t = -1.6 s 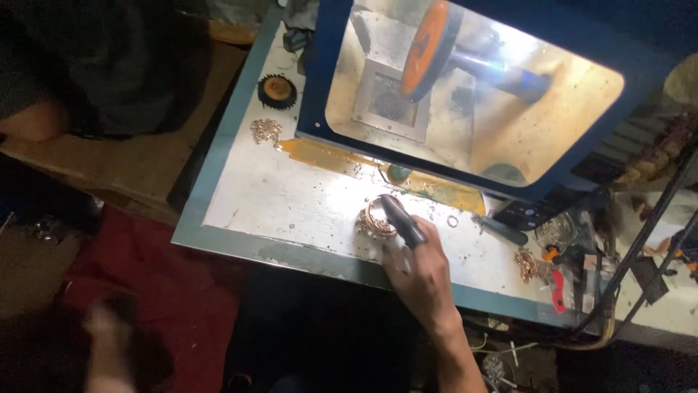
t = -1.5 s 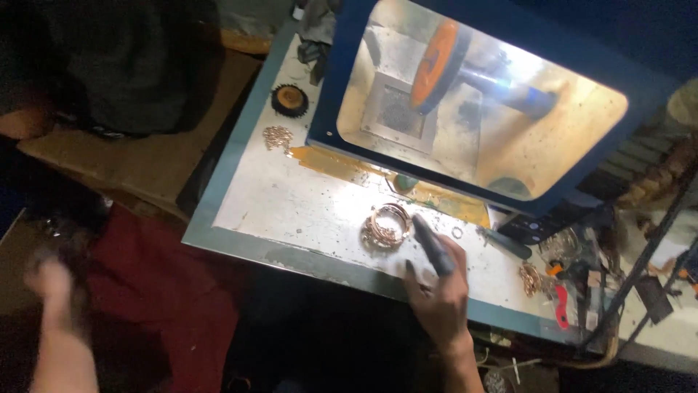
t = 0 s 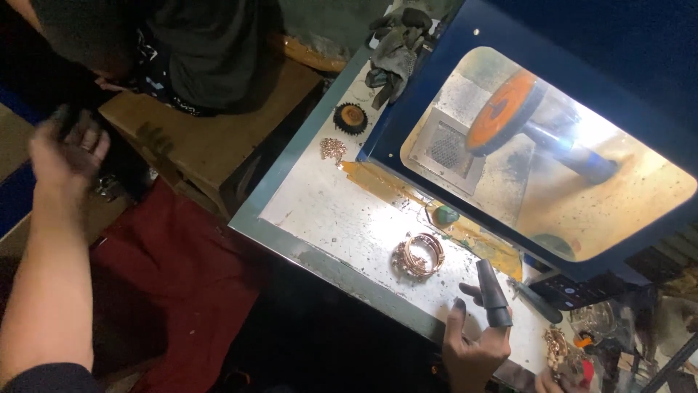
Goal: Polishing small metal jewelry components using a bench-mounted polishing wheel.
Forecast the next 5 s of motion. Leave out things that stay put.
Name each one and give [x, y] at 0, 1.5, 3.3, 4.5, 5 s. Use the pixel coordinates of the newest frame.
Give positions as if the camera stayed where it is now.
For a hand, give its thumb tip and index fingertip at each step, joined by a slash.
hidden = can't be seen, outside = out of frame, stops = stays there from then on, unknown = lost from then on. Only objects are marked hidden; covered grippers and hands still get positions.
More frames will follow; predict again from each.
bunch of rose-gold bangles: [420, 257] [420, 257] [420, 257] [332, 205] [324, 198]
small heap of gold link chain: hidden [490, 331] [489, 277] [457, 280] [436, 252]
left hand: [59, 120]/[66, 105] [254, 320]/[252, 318] unknown
right hand: [462, 303]/[489, 280] [473, 337]/[531, 334] [485, 289]/[513, 281] [455, 286]/[487, 265] [466, 260]/[486, 235]

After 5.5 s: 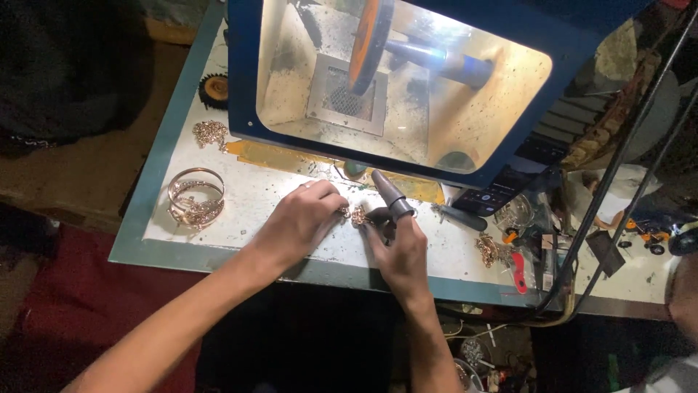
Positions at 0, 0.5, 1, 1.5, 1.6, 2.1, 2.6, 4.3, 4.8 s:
left hand: [337, 217]/[344, 209] [358, 203]/[358, 193] [363, 193]/[367, 177] [267, 240]/[278, 229] [207, 251]/[220, 242] [282, 255]/[297, 258] [225, 260]/[248, 261] unknown
right hand: [365, 229]/[378, 207] [375, 218]/[393, 198] [381, 195]/[395, 180] [390, 238]/[396, 220] [384, 242]/[384, 221] [397, 247]/[402, 254] [386, 257]/[403, 272] [398, 249]/[399, 247] [397, 253]/[399, 253]

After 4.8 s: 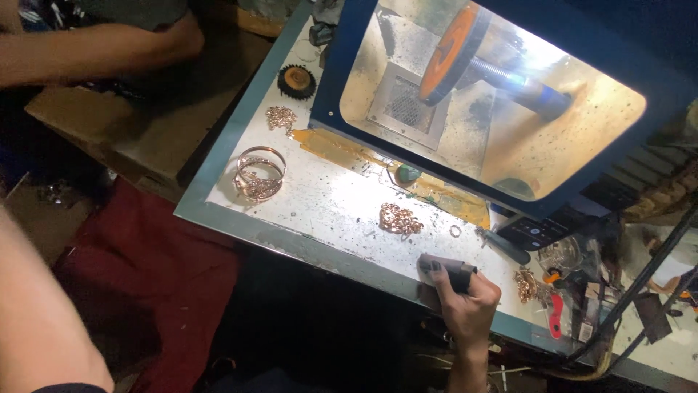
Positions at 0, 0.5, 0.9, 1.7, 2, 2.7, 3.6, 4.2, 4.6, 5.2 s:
bunch of rose-gold jewelry pieces: hidden hidden [354, 212] [362, 193] [354, 200] [353, 235] [347, 233] hidden hidden [350, 206]
right hand: [435, 268]/[435, 268] [434, 270]/[436, 267] [435, 266]/[433, 285] [439, 264]/[437, 287] [437, 264]/[437, 285] [437, 264]/[435, 279] [434, 266]/[439, 267] [437, 264]/[440, 287] [431, 268]/[439, 289] [440, 290]/[443, 299]

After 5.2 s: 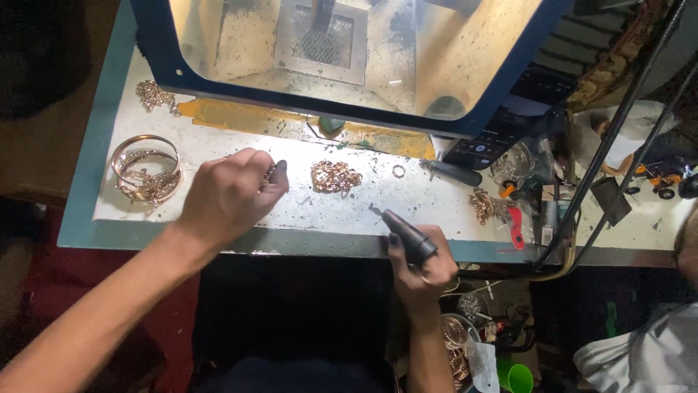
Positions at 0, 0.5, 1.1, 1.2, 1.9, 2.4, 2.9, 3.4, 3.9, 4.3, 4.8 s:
bunch of rose-gold jewelry pieces: [268, 175] hidden hidden hidden [448, 211] stops
green polishing compound lump: [330, 126] [330, 126] [330, 126] [330, 126] [330, 126] [330, 126] [330, 126] [330, 126] [330, 126] [333, 120] [322, 54]
left hand: [285, 170]/[263, 184] [461, 201]/[454, 204] [474, 211]/[455, 207] [475, 213]/[454, 209] [334, 184]/[346, 175] [321, 170]/[334, 146] [321, 155]/[336, 133] [318, 155]/[333, 133] [324, 153]/[330, 124] [324, 151]/[321, 123] [312, 132]/[310, 118]
right hand: [390, 236]/[398, 244] [489, 252]/[491, 249] [508, 261]/[514, 256] [505, 260]/[511, 253] [457, 239]/[452, 228] [387, 189]/[395, 183] [373, 174]/[383, 135] [370, 169]/[383, 135] [353, 150]/[364, 125] [326, 138]/[334, 96] [298, 59]/[349, 6]

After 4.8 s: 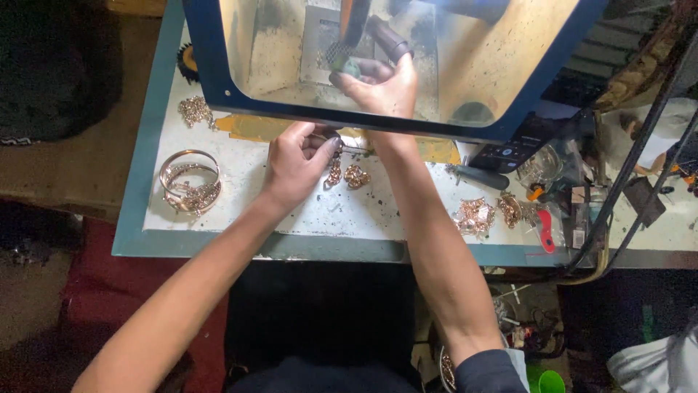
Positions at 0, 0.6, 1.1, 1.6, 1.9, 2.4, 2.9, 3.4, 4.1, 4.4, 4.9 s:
gold link bracelet: [334, 169] [334, 164] [331, 162] [326, 159] [334, 155] [348, 130] [364, 104] [350, 79] [347, 72] stops
green polishing compound lump: [349, 69] [340, 59] [361, 57] [347, 105] [346, 85] [344, 89] [343, 93] stops
left hand: [339, 143]/[338, 130] [336, 145]/[335, 128] [325, 150]/[333, 137] [314, 152]/[322, 135] [336, 130]/[329, 98] [377, 109]/[370, 64] [364, 102]/[369, 84] [340, 78]/[350, 55] [344, 73]/[335, 37] [341, 75]/[334, 39] [341, 78]/[339, 45]
right hand: [327, 75]/[375, 23] [333, 52]/[382, 15] [345, 58]/[394, 27] [345, 116]/[361, 98] [341, 78]/[352, 54] [358, 84]/[370, 68] [355, 72]/[369, 59] [362, 72]/[368, 59] [360, 85]/[374, 38] [336, 75]/[372, 35] [347, 69]/[382, 34]

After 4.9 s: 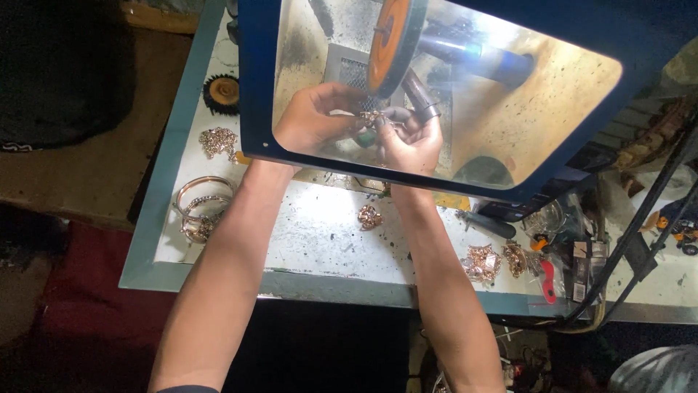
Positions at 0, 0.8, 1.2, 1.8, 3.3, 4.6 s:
gold link bracelet: [373, 117] [369, 120] [367, 130] [368, 115] [370, 103] [371, 101]
left hand: [364, 126]/[364, 93] [366, 108]/[362, 84] [368, 109]/[368, 82] [369, 101]/[363, 84] [359, 106]/[349, 91] [365, 103]/[353, 89]
right hand: [371, 118]/[407, 88] [366, 128]/[388, 99] [363, 121]/[358, 126] [370, 103]/[366, 111] [368, 111]/[360, 114] [368, 109]/[359, 114]

